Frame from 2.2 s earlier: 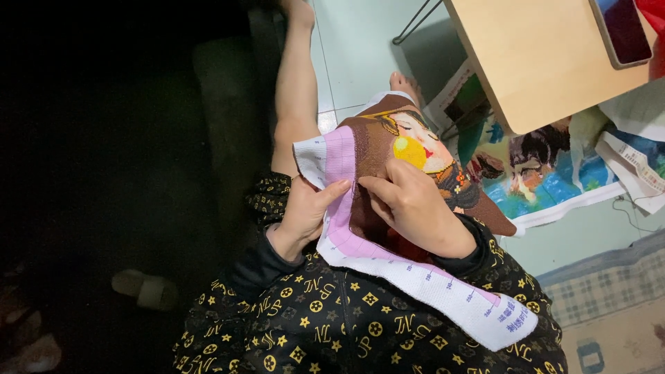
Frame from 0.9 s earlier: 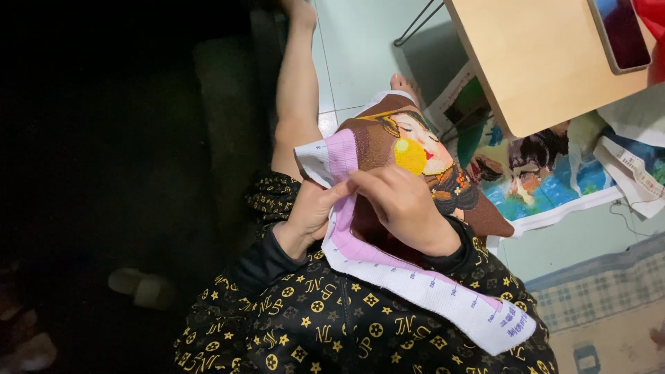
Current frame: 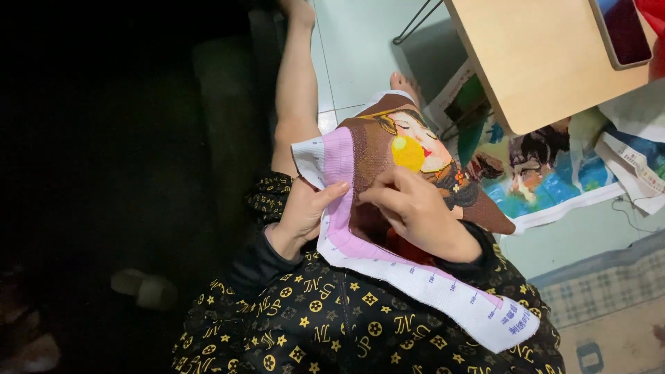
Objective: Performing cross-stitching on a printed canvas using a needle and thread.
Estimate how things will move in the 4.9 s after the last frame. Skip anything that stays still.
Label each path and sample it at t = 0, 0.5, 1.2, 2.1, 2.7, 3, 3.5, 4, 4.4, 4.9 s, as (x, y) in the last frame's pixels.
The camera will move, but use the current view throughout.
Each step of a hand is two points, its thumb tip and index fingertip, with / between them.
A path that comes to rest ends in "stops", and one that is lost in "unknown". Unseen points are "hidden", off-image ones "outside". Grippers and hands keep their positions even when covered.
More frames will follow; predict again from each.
needle with dark thread: (359, 204) (355, 185) (358, 184) (359, 184) (351, 185) (489, 260) (354, 209) (354, 184) stops
left hand: (353, 186)/(347, 163) (354, 186)/(347, 161) (354, 183)/(349, 159) (355, 187)/(347, 158) (354, 186)/(348, 162) (339, 187)/(340, 163) (348, 186)/(342, 163) (350, 188)/(343, 165) stops
right hand: (379, 195)/(363, 196) (374, 187)/(361, 185) (369, 183)/(364, 181) (373, 181)/(366, 180) (357, 180)/(345, 187) (569, 286)/(588, 272) (369, 203)/(361, 203) (373, 188)/(359, 186) stops

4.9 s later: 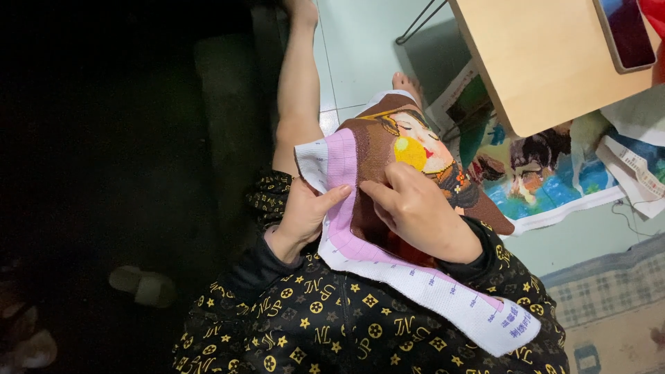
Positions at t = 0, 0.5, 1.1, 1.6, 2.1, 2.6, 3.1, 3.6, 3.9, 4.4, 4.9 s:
needle with dark thread: (357, 187) (358, 186) (359, 186) (357, 185) (358, 185) (348, 187) (468, 292) (576, 261) (378, 191) (354, 186) (355, 186)
left hand: (356, 190)/(349, 170) (352, 185)/(348, 162) (354, 188)/(347, 163) (353, 186)/(348, 163) (353, 189)/(347, 163) (354, 188)/(347, 165) (343, 188)/(346, 165) (341, 186)/(342, 159) (351, 191)/(344, 165) stops
right hand: (376, 191)/(363, 186) (371, 182)/(365, 180) (371, 181)/(366, 182) (371, 181)/(364, 181) (372, 181)/(364, 182) (355, 182)/(346, 189) (522, 351)/(531, 340) (631, 256)/(613, 282) (418, 190)/(393, 192) (373, 187)/(363, 187) (373, 191)/(360, 189)

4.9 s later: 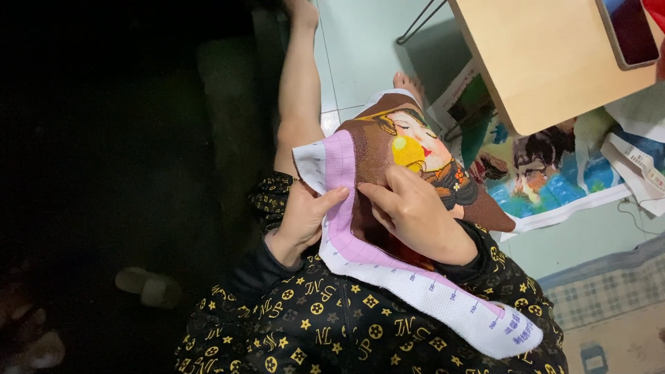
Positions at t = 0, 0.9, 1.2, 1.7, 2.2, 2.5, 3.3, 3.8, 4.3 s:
needle with dark thread: (356, 187) (359, 187) (348, 187) (475, 156) (360, 185) (356, 187) (359, 187) (359, 188) (345, 189)
right hand: (374, 193)/(362, 190) (370, 184)/(366, 183) (355, 183)/(346, 187) (507, 201)/(507, 188) (383, 186)/(367, 186) (374, 189)/(363, 191) (376, 185)/(370, 184) (372, 184)/(367, 184) (355, 187)/(342, 184)

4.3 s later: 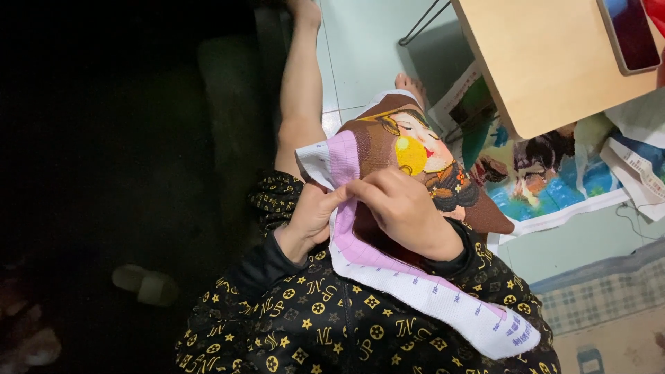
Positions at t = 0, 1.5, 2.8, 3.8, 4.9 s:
needle with dark thread: (348, 188) (358, 188) (362, 190) (405, 198) (361, 188)
right hand: (358, 187)/(345, 183) (374, 191)/(365, 192) (373, 189)/(368, 185) (432, 188)/(413, 187) (376, 190)/(366, 191)

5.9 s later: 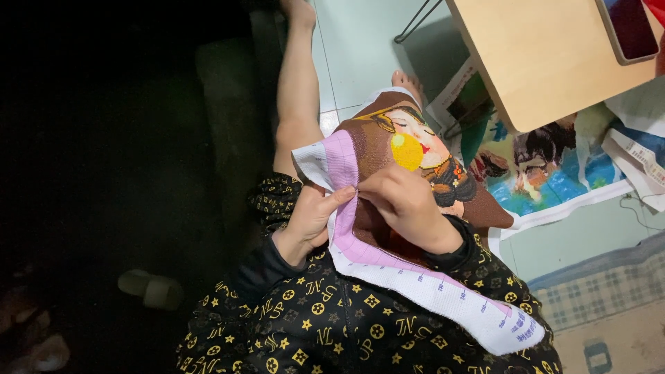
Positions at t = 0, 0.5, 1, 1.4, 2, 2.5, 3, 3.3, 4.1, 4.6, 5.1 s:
needle with dark thread: (357, 189) (523, 174) (354, 209) (356, 190) (360, 191) (359, 192) (348, 190) (416, 205) (355, 191) stops
left hand: (357, 192)/(351, 165) (343, 193)/(345, 169) (352, 192)/(345, 165) (354, 193)/(347, 167) (355, 191)/(350, 165) (355, 192)/(349, 164) (357, 195)/(348, 167) (344, 195)/(346, 169) (353, 197)/(344, 167) (354, 198)/(345, 170) (359, 192)/(350, 162)
right hand: (362, 186)/(354, 185) (593, 225)/(602, 210) (370, 202)/(356, 203) (373, 194)/(363, 194) (368, 190)/(364, 188) (371, 189)/(364, 190) (361, 189)/(344, 189) (475, 194)/(481, 189) (374, 190)/(363, 190) (371, 196)/(359, 192) (376, 187)/(367, 188)

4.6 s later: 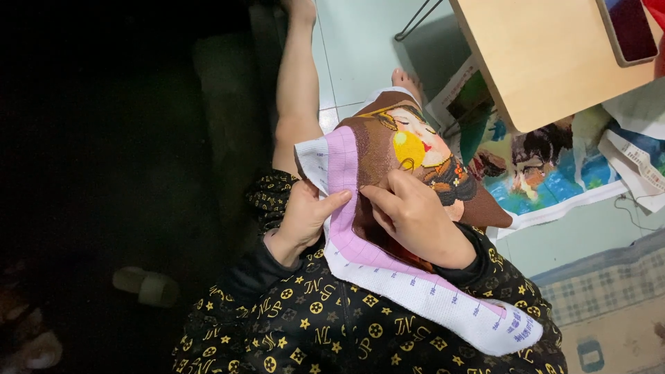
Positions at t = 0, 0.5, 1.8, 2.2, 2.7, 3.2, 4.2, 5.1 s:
printed cross-stitch canvas: (379, 224) (380, 222) (381, 222) (381, 222) (382, 222) (382, 222) (381, 223) (378, 207)
needle with dark thread: (359, 190) (361, 190) (362, 190) (362, 191) (362, 191) (362, 191) (361, 192) (514, 208)
left hand: (354, 197)/(346, 169) (360, 191)/(351, 161) (361, 193)/(351, 159) (359, 194)/(349, 160) (358, 196)/(350, 162) (359, 195)/(352, 163) (360, 197)/(353, 168) (334, 182)/(333, 162)
right hand: (372, 196)/(361, 192) (377, 187)/(368, 187) (379, 186)/(366, 190) (381, 187)/(368, 191) (382, 186)/(368, 190) (380, 188)/(367, 190) (381, 188)/(368, 190) (554, 266)/(584, 254)

